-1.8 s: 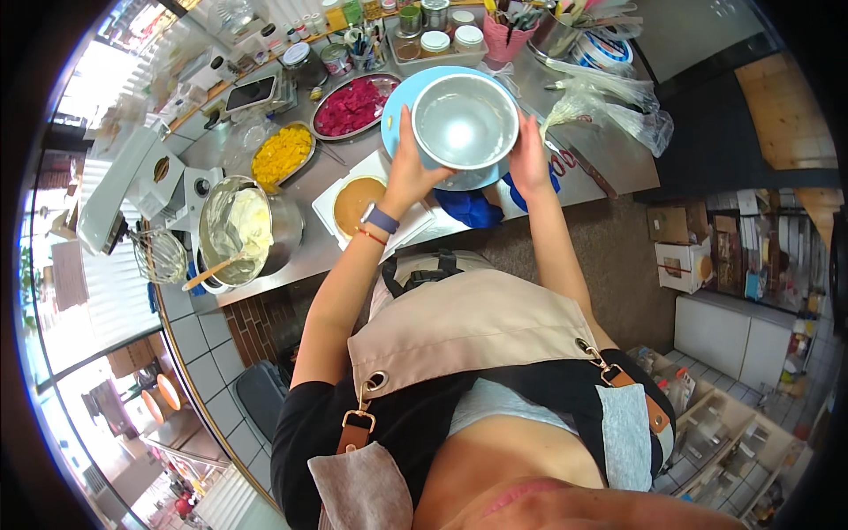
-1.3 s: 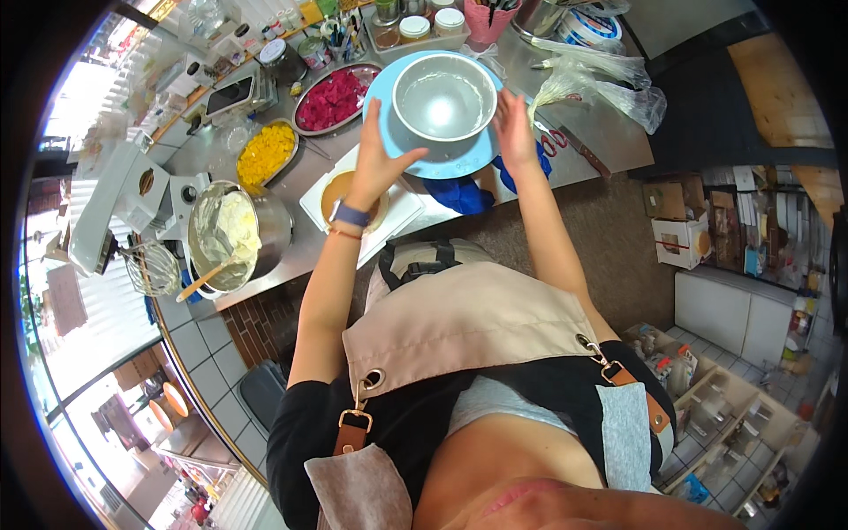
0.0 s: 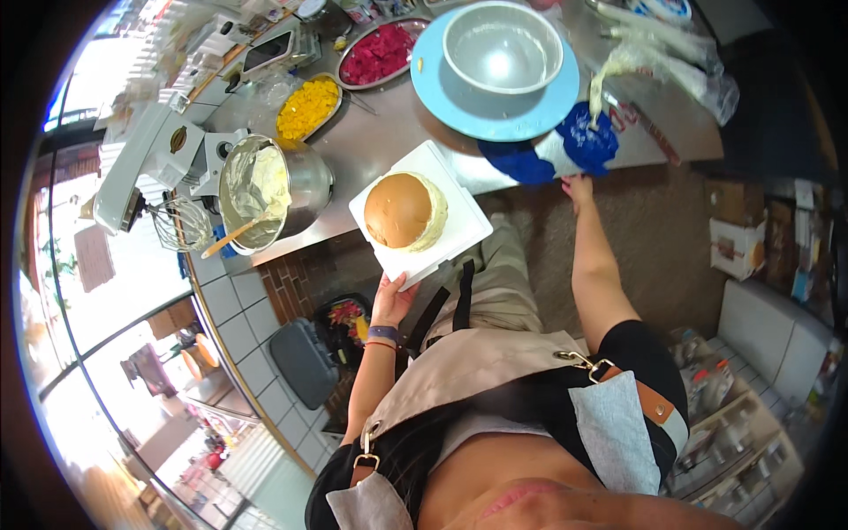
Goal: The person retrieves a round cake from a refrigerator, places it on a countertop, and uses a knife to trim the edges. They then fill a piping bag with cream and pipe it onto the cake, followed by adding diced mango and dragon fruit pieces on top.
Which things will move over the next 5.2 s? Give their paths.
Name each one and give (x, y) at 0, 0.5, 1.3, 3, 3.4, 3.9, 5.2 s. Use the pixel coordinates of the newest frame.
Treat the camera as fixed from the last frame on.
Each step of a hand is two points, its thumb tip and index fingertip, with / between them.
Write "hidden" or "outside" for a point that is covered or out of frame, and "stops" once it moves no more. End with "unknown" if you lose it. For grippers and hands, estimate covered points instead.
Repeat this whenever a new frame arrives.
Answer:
cream-filled cake on white board: (405, 212) (481, 255) (598, 210) (599, 51) hidden hidden hidden
steel refrigerator door: hidden (601, 164) (654, 232) hidden (658, 238) (640, 207) (622, 164)
left hand: (403, 274)/(399, 258) (432, 295)/(435, 273) (557, 225)/(559, 217) (576, 69)/(578, 66) (585, 79)/(577, 71) (518, 265)/(508, 245) (578, 367)/(579, 366)
right hand: (567, 168)/(567, 167) (544, 168)/(564, 159) (694, 304)/(685, 306) unknown

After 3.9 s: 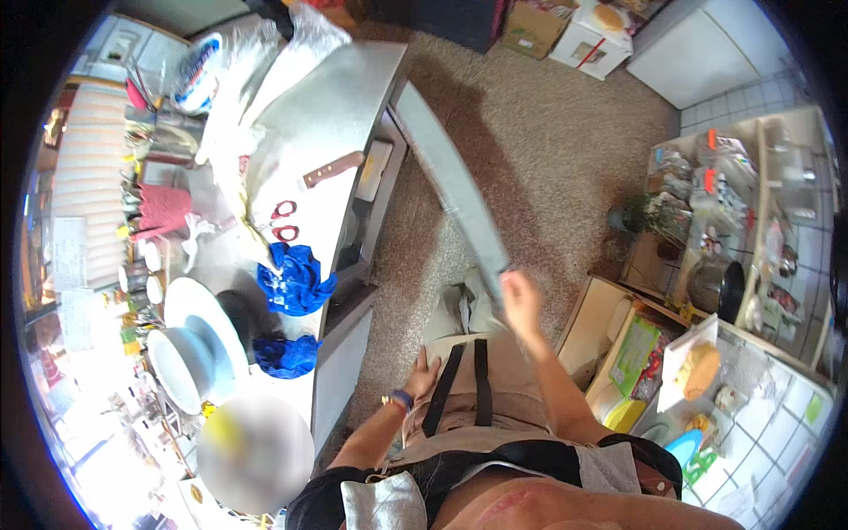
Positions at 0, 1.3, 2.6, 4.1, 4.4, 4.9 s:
steel refrigerator door: (450, 185) (386, 190) (386, 190) hidden hidden hidden
round sponge cake: (698, 370) (690, 352) (476, 436) (290, 398) (290, 402) (286, 391)
white square cake board: (688, 363) (684, 358) (480, 491) (271, 426) stops
long serrated knife: (315, 178) (315, 178) (315, 178) (311, 178) (356, 185) (426, 311)
left hand: (438, 358)/(421, 346) (562, 392)/(563, 387) (421, 449)/(416, 428) (327, 435)/(326, 434) (326, 442)/(328, 448) (271, 432)/(270, 433)
right hand: (504, 280)/(504, 281) (655, 327)/(655, 326) (544, 451)/(541, 426) (363, 146)/(360, 139) (454, 185)/(460, 181) (507, 358)/(519, 362)

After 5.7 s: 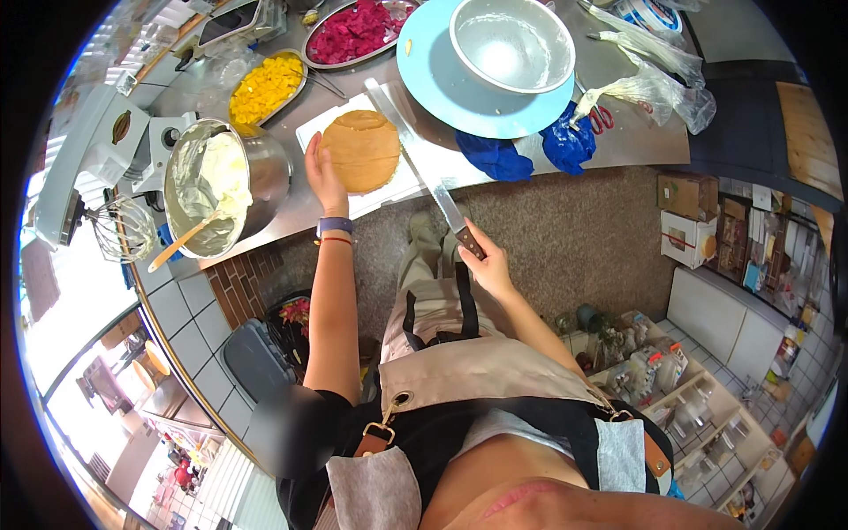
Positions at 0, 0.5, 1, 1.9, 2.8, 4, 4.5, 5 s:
round sponge cake: (360, 151) (356, 153) (350, 146) (360, 149) (361, 147) (361, 148) (348, 150) (340, 152)
long serrated knife: (427, 172) (428, 173) (428, 183) (407, 193) (398, 209) (470, 250) (460, 182) (468, 180)
left hand: (323, 148)/(318, 135) (327, 147)/(318, 136) (325, 145)/(316, 135) (325, 143)/(315, 132) (311, 149)/(299, 140) (394, 173)/(353, 132) (378, 178)/(334, 147) (326, 143)/(301, 133)
right hand: (461, 253)/(466, 224) (451, 246)/(457, 216) (446, 251)/(451, 220) (442, 250)/(444, 220) (446, 272)/(444, 242) (525, 324)/(527, 297) (462, 261)/(470, 235) (456, 262)/(464, 233)

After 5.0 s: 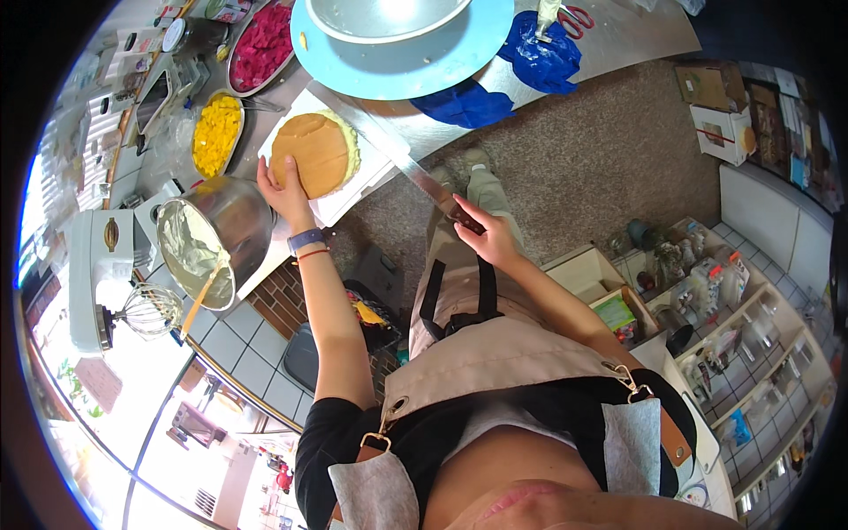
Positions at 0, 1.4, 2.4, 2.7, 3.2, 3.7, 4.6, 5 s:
long serrated knife: (403, 162) (412, 185) (398, 179) (398, 184) (403, 187) (395, 190) (391, 190) (382, 193)
left hand: (287, 159)/(264, 158) (289, 159)/(272, 156) (284, 157)/(270, 155) (284, 158)/(272, 156) (278, 159)/(269, 160) (276, 159)/(268, 160) (267, 166)/(268, 154) (255, 179)/(266, 149)
right hand: (460, 227)/(458, 195) (469, 241)/(465, 211) (449, 224)/(443, 192) (452, 231)/(446, 199) (460, 234)/(453, 203) (451, 234)/(442, 200) (452, 230)/(442, 201) (443, 232)/(431, 202)

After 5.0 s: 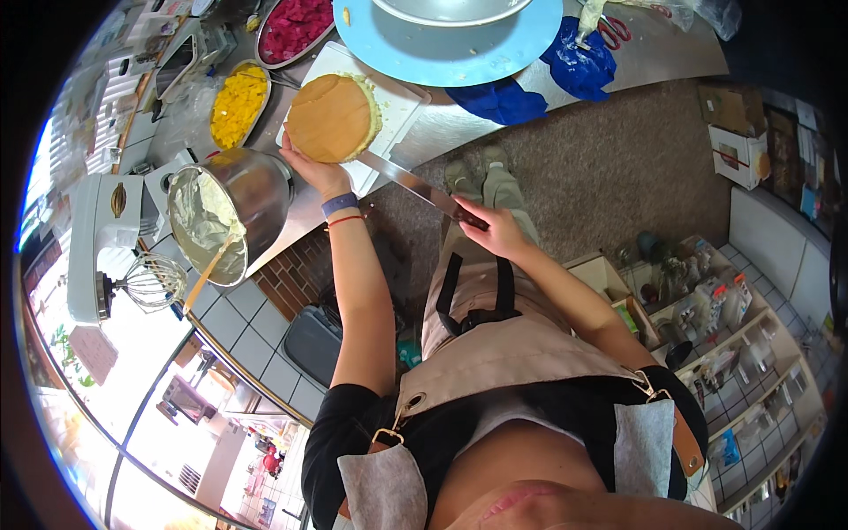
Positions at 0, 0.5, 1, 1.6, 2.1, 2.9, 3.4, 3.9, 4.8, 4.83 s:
round metal cake pan: (450, 11) (450, 11) (450, 11) (450, 11) (450, 11) (450, 11) (450, 11) (450, 11) outside outside
round sponge cake: (333, 118) (335, 115) (337, 114) (338, 113) (326, 122) outside outside outside outside outside
long serrated knife: (405, 180) (400, 190) (427, 224) (669, 133) (645, 45) hidden hidden (661, 26) stops
left hand: (277, 152)/(290, 123) (279, 151)/(283, 130) (307, 175)/(294, 165) (314, 130)/(312, 133) (306, 142)/(294, 147) outside outside outside outside outside
right hand: (465, 225)/(456, 194) (462, 237)/(455, 206) (518, 269)/(506, 241) (665, 213)/(675, 193) (648, 86)/(657, 82) outside outside outside (464, 25)/(456, 18) (461, 25)/(456, 20)

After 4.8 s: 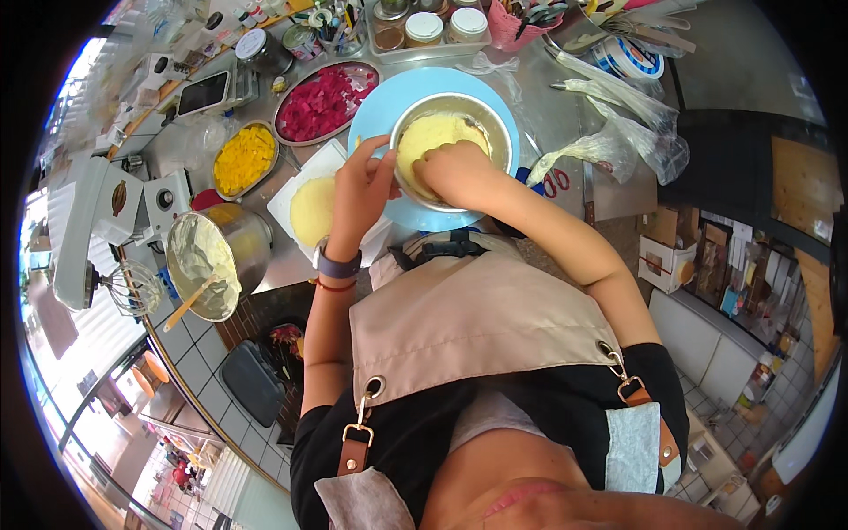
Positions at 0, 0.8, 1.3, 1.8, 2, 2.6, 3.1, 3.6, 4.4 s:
plastic piping bag with cream: (596, 150) (596, 150) (596, 150) (596, 150) (596, 150) (596, 150) (598, 145) (576, 160) (248, 432)
left hand: (395, 157)/(390, 143) (394, 152)/(393, 137) (396, 157)/(393, 140) (393, 157)/(389, 141) (388, 156)/(387, 142) (378, 172)/(373, 159) (391, 303)/(396, 296) (358, 276)/(346, 257) (272, 401)/(245, 403)
right hand: (435, 181)/(433, 173) (448, 155)/(447, 152) (443, 147)/(442, 140) (436, 152)/(434, 145) (438, 149)/(434, 142) (558, 165)/(559, 155) (551, 144)/(554, 145) (474, 235)/(502, 241) (238, 397)/(239, 394)

